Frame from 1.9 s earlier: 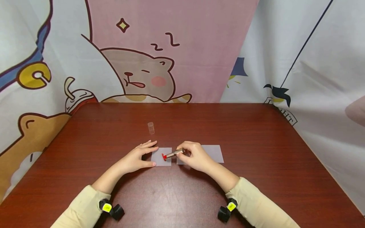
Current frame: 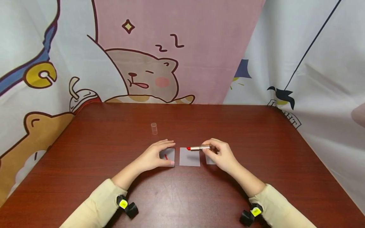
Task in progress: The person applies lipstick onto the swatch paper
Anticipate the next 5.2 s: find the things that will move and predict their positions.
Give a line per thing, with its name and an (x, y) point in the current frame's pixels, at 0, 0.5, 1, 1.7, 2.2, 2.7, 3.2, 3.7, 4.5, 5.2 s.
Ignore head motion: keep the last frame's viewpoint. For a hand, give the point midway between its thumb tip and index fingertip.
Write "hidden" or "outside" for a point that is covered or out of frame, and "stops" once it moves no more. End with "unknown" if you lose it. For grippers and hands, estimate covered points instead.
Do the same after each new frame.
red lipstick in gold tube: (199, 148) (205, 148) (206, 149) (200, 150) (199, 151) (199, 153) (200, 156) (202, 157) (209, 150) (223, 148)
left hand: (178, 154) (187, 155) (190, 156) unknown
right hand: (207, 149) (213, 150) (214, 150) (206, 151) (204, 152) (205, 154) (206, 157) (209, 158) (217, 152) (232, 150)

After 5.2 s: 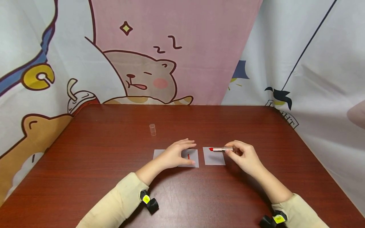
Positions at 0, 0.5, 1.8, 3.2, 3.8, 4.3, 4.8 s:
red lipstick in gold tube: (221, 149) (225, 149) (223, 151) (224, 157) (224, 154) (226, 151) (227, 145)
left hand: (199, 154) (209, 155) (211, 156) unknown
right hand: (230, 150) (234, 151) (230, 151) (231, 158) (233, 154) (234, 151) (236, 147)

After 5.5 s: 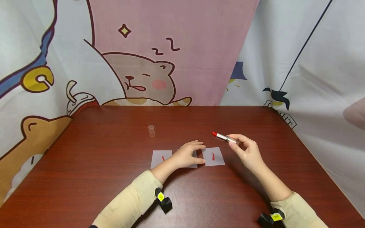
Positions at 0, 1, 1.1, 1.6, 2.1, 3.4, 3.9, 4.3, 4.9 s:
red lipstick in gold tube: (225, 138) (216, 126) (215, 125) (208, 120) (204, 123) (199, 128) stops
left hand: (210, 154) (204, 133) (203, 131) (199, 121) (199, 121) (201, 126) stops
right hand: (233, 141) (224, 129) (223, 128) (217, 124) (212, 126) (207, 132) (206, 133) stops

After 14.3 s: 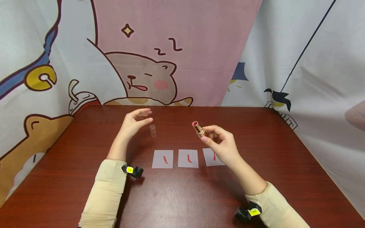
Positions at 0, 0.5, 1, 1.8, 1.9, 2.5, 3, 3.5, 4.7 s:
clear plastic lipstick cap: (153, 130) (153, 130) (153, 130) (153, 130) (153, 130) (153, 130) (154, 129) (156, 123) (164, 113)
left hand: (155, 115) (154, 121) (156, 126) (158, 127) (157, 127) (157, 126) (158, 124) (160, 119) (167, 109)

